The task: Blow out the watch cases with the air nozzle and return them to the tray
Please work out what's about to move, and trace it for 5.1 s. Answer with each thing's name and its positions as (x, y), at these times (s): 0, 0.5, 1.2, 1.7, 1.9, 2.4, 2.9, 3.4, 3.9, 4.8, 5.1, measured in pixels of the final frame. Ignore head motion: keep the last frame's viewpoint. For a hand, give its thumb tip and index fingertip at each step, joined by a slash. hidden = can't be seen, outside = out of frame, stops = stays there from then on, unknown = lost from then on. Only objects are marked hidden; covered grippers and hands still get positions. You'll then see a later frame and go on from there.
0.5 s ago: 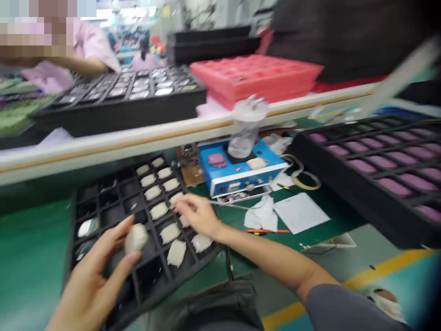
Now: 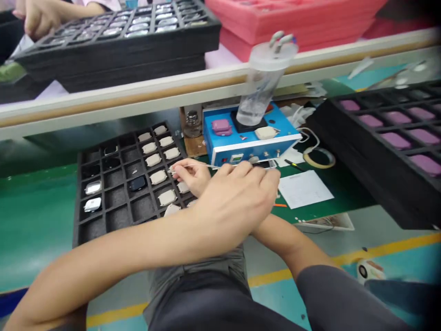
air nozzle with clear tube: hidden hidden (196, 168) (194, 177) (190, 173) (165, 162) (181, 205) (180, 219) (184, 211) (211, 181) (202, 183)
beige watch case: (172, 211) (172, 211) (172, 211) (172, 211) (172, 211) (172, 211) (164, 223) (160, 223) (166, 220) (163, 215) (163, 205)
left hand: (257, 193)/(281, 183) (256, 130)/(260, 125) (209, 122)/(213, 114) unknown

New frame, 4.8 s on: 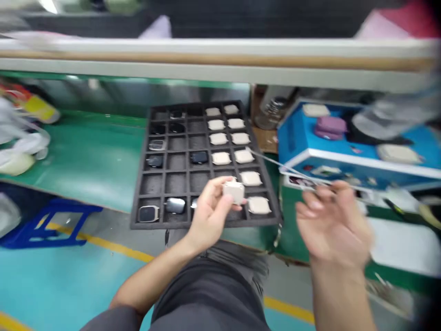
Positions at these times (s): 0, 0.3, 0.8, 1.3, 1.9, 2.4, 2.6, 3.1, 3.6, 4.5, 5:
air nozzle with clear tube: (307, 178) (296, 176) (277, 172) (272, 174) (272, 174) (274, 171) (279, 170) (281, 170) stops
beige watch case: (234, 192) (230, 182) (232, 177) (234, 177) (235, 177) (233, 175) stops
left hand: (239, 195)/(234, 181) (244, 189)/(232, 175) (238, 182)/(231, 170) (238, 184)/(233, 169) (239, 185)/(235, 169) (239, 181)/(233, 167) stops

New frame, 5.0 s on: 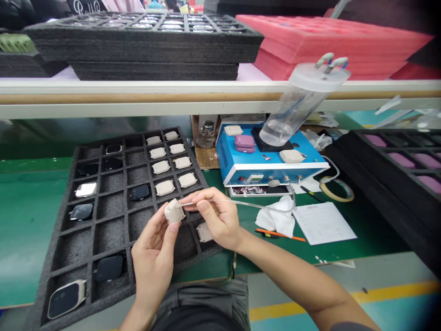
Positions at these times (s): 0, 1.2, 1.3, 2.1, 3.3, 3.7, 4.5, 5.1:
air nozzle with clear tube: (208, 202) (215, 203) (213, 204) (207, 214) (202, 219) stops
beige watch case: (174, 211) (187, 253) stops
beige watch case: (85, 189) (85, 203) (86, 198) (169, 224) stops
left hand: (177, 221)/(169, 204) (90, 195)/(84, 193) (96, 194)/(92, 188) (172, 222)/(171, 211) (180, 227)/(176, 215) (180, 228)/(176, 214) (185, 233)/(176, 213) (177, 232)/(174, 213)
right hand: (197, 205)/(191, 204) (206, 201)/(202, 197) (203, 201)/(200, 198) (198, 215)/(191, 215) (193, 221)/(185, 220) (193, 221)/(185, 220) (194, 221)/(185, 220) (198, 217)/(190, 217)

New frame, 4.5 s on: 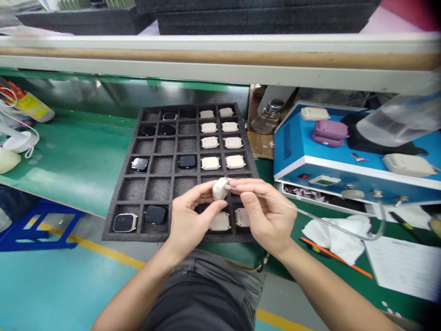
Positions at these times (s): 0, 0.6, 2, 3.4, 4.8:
air nozzle with clear tube: (256, 194) (257, 195) (260, 204) (256, 202) (257, 205)
beige watch case: (220, 188) (219, 190) (214, 215) (224, 201) (223, 202)
left hand: (229, 203)/(224, 182) (220, 199)/(221, 181) (209, 224)/(208, 220) (223, 209)/(218, 201) (223, 210)/(220, 199)

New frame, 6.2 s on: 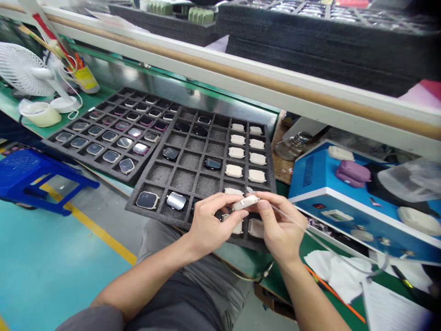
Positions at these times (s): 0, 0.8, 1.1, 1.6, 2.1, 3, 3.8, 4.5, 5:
air nozzle with clear tube: (276, 209) (275, 210) (275, 210) (277, 211) (276, 213) (267, 211) (253, 214) (291, 211) (289, 210)
beige watch case: (245, 202) (244, 201) (245, 201) (245, 202) (245, 202) (236, 202) (231, 201) (307, 155) (351, 173)
left hand: (246, 212)/(249, 202) (253, 214)/(247, 200) (253, 214)/(247, 200) (247, 212)/(248, 201) (243, 208)/(244, 196) (237, 214)/(236, 203) (240, 218)/(236, 202) (310, 171)/(318, 153) (344, 179)/(363, 172)
right hand: (257, 201)/(254, 196) (255, 201)/(252, 197) (255, 201)/(251, 197) (257, 203)/(256, 198) (256, 205)/(258, 201) (253, 206)/(253, 199) (217, 212)/(212, 203) (263, 187)/(253, 185) (262, 185)/(257, 192)

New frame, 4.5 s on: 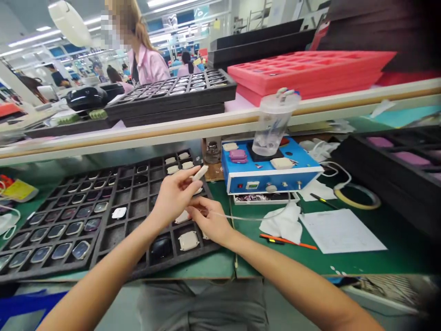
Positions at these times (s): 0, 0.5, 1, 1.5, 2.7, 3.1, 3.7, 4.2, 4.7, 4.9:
air nozzle with clear tube: (215, 213) (218, 212) (218, 210) (213, 206) (212, 210) (211, 210) (211, 207) stops
beige watch case: (200, 173) (242, 165) (246, 174) stops
beige watch case: (141, 168) (141, 168) (141, 168) (141, 168) (145, 174) (149, 173) (171, 205) (187, 203) stops
left hand: (202, 183)/(203, 169) (237, 171)/(243, 162) (199, 180)/(204, 165) (166, 263)/(171, 255) (146, 177)/(150, 172) (148, 174)/(151, 170) (176, 205)/(176, 200) (193, 204)/(193, 198) stops
right hand: (187, 208)/(184, 210) (190, 206)/(190, 213) (193, 206)/(192, 204) (201, 202)/(200, 200) (199, 205)/(198, 202) stops

